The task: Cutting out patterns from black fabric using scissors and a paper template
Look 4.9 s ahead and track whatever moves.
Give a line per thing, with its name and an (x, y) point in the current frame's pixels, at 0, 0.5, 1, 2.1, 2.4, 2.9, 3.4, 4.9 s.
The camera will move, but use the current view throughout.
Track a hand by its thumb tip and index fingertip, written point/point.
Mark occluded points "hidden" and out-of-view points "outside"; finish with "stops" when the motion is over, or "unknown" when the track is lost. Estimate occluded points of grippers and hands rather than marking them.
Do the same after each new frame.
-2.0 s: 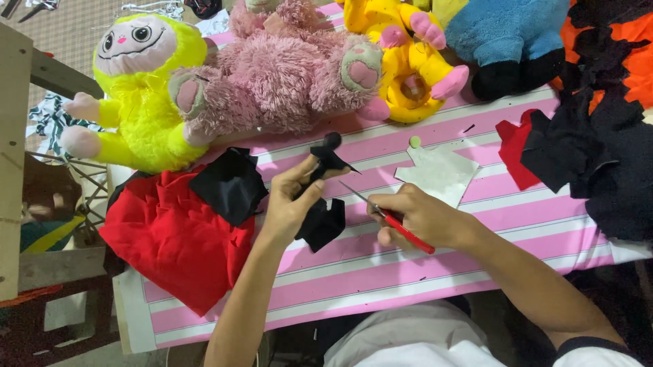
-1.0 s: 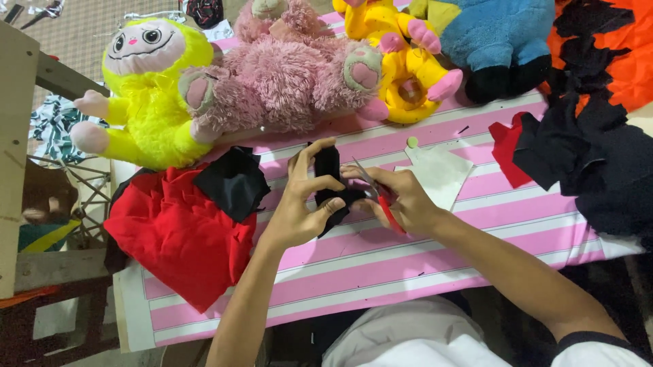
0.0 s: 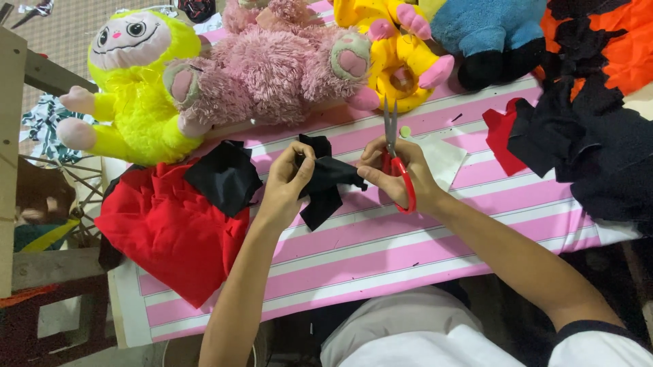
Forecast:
red-handled scissors: (395, 161) (400, 154) (400, 159) (401, 152) (405, 143) (416, 137) (584, 90) (502, 157)
black fabric cutout: (331, 174) (332, 165) (340, 171) (343, 173) (356, 173) (364, 168) (478, 106) (552, 135)
black fabric strip: (320, 207) (320, 207) (320, 207) (320, 207) (320, 207) (320, 193) (318, 185) (318, 176)
left hand: (310, 157)/(313, 161) (320, 173)/(308, 134) (306, 169)/(305, 126) (306, 174)/(307, 134) (313, 175)/(311, 138) (320, 179)/(331, 155) (305, 161)/(315, 156) (312, 165)/(306, 126)
right hand: (358, 167)/(361, 155) (365, 166)/(368, 150) (374, 178)/(361, 154) (374, 173)/(363, 149) (375, 163)/(368, 143) (382, 152)/(379, 132) (527, 81)/(550, 61) (466, 162)/(487, 114)

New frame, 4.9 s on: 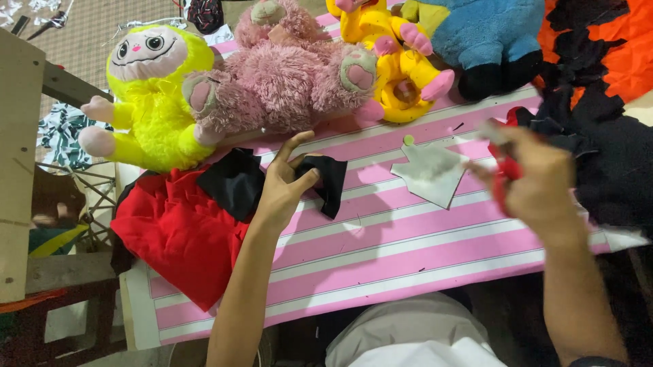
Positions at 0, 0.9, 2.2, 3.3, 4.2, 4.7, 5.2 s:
red-handled scissors: (502, 163) (380, 171) (410, 154) (424, 128) (452, 161) (500, 140) (503, 145)
black fabric strip: (326, 181) (337, 178) (348, 177) (345, 170) (341, 202) (345, 197) (345, 197)
white paper template: (431, 173) (431, 173) (431, 173) (431, 173) (431, 173) (431, 173) (439, 205)
left hand: (320, 171)/(314, 134) (308, 158)/(309, 150) (316, 166)/(319, 164) (311, 168)/(326, 152) (301, 201)/(305, 190) (338, 217)/(342, 195) (334, 217)/(340, 186)
right hand: (467, 169)/(487, 123) (353, 177)/(351, 174) (386, 183)/(377, 150) (383, 152)/(385, 121) (453, 173)/(444, 147) (502, 152)/(497, 119) (423, 203)/(437, 149)

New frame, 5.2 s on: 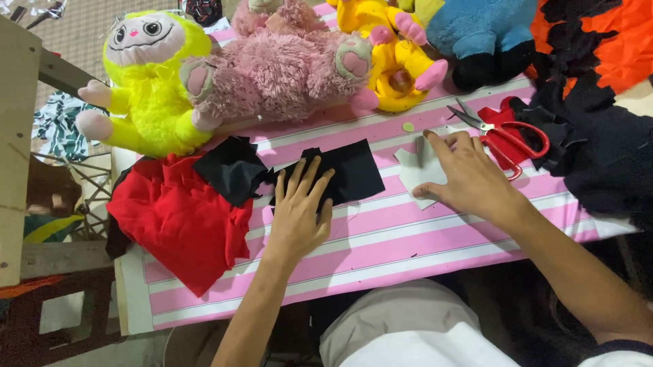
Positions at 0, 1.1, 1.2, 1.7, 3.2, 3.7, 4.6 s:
black fabric strip: (337, 175) (318, 178) (321, 178) (332, 185) (311, 158) stops
white paper template: (423, 171) (373, 196) (378, 204) (398, 232) (396, 181) (415, 239) (439, 249)
left hand: (329, 202)/(335, 172) (291, 208)/(289, 171) (290, 208)/(289, 171) (286, 197)/(299, 158) (309, 187)/(310, 152) (301, 184)/(302, 151) (299, 183)/(301, 149)
right hand: (416, 189)/(430, 136) (374, 177)/(365, 175) (379, 186)/(370, 181) (399, 213)/(391, 209) (414, 159)/(389, 146) (376, 230)/(378, 218) (407, 221)/(406, 230)

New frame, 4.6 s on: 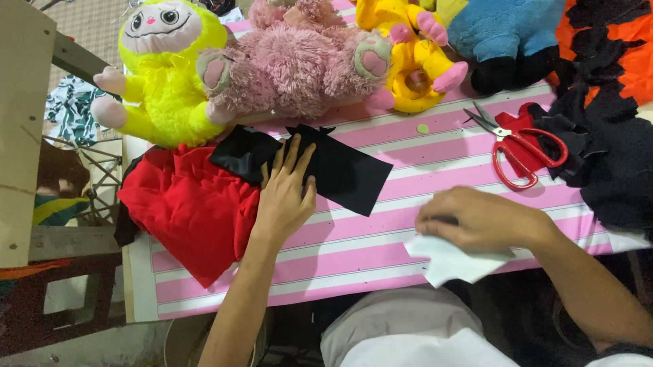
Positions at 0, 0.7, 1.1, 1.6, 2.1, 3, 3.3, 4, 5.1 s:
black fabric strip: (340, 171) (340, 171) (340, 171) (340, 171) (340, 171) (340, 171) (340, 171) (340, 171) (328, 148)
white paper template: (454, 257) (354, 182) stops
left hand: (311, 181)/(315, 147) (312, 181)/(314, 146) (311, 181)/(315, 145) (311, 180)/(314, 145) (308, 181)/(311, 145) (306, 179)/(309, 140) (306, 178)/(309, 140) (306, 175)/(311, 136) (317, 157)/(321, 139)
right hand: (420, 226)/(418, 234) (368, 158)/(363, 153) (365, 160)/(363, 148) (355, 180)/(359, 159) (353, 182)/(365, 157) (352, 181)/(368, 155) (349, 185)/(361, 154) (349, 193)/(358, 164) (349, 198)/(365, 169)

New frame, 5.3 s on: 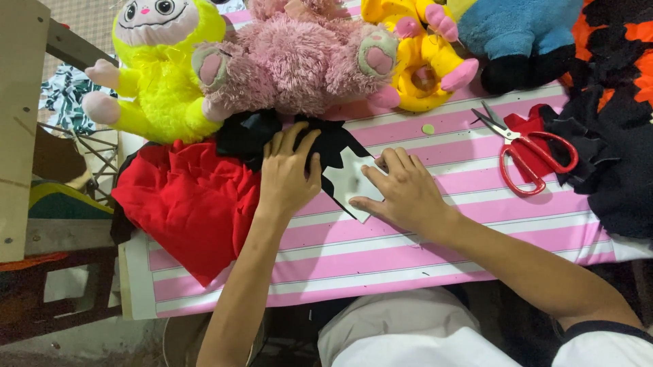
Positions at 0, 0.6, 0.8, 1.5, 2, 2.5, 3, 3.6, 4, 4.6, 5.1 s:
small yellow-green chalk: (428, 129) (428, 129) (428, 129) (409, 140) (395, 148) (368, 144) stops
left hand: (315, 156)/(318, 134) (357, 200)/(351, 175) (358, 199)/(352, 177) (362, 220)/(361, 190) (359, 217)/(363, 189) (368, 211)/(365, 187) (371, 208)/(366, 186) (370, 207)/(368, 185) (370, 206)/(367, 182) (369, 205)/(362, 175) (367, 206)/(358, 175)
right hand: (350, 203)/(368, 171) (355, 209)/(375, 180) (368, 212)/(368, 176) (440, 139)/(427, 134) (403, 151)/(397, 147) (364, 138)/(367, 136) stops

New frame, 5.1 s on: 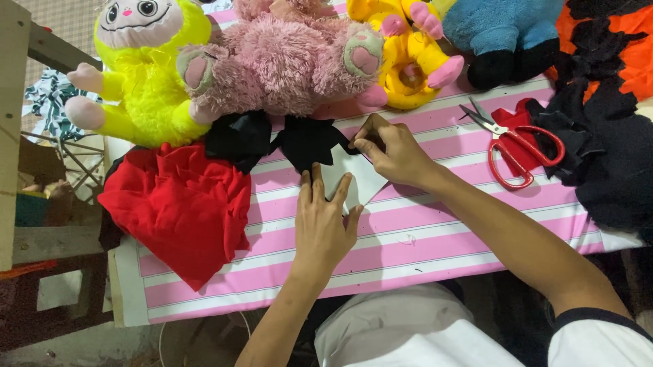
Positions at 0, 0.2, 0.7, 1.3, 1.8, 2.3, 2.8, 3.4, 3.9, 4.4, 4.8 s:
small yellow-green chalk: (352, 144) (352, 146) (346, 140) (340, 139) (346, 145) (345, 138) (341, 132) (341, 136) (341, 140) (347, 148) (353, 146)
right hand: (354, 140)/(357, 139) (351, 142)/(350, 139) (348, 140)/(345, 132) (343, 138)/(340, 133) (348, 146)/(346, 143) (348, 134)/(345, 130) (343, 124)/(340, 125) (341, 132)/(342, 130) (342, 138)/(338, 137) (348, 146)/(342, 144) (356, 145)/(348, 145)

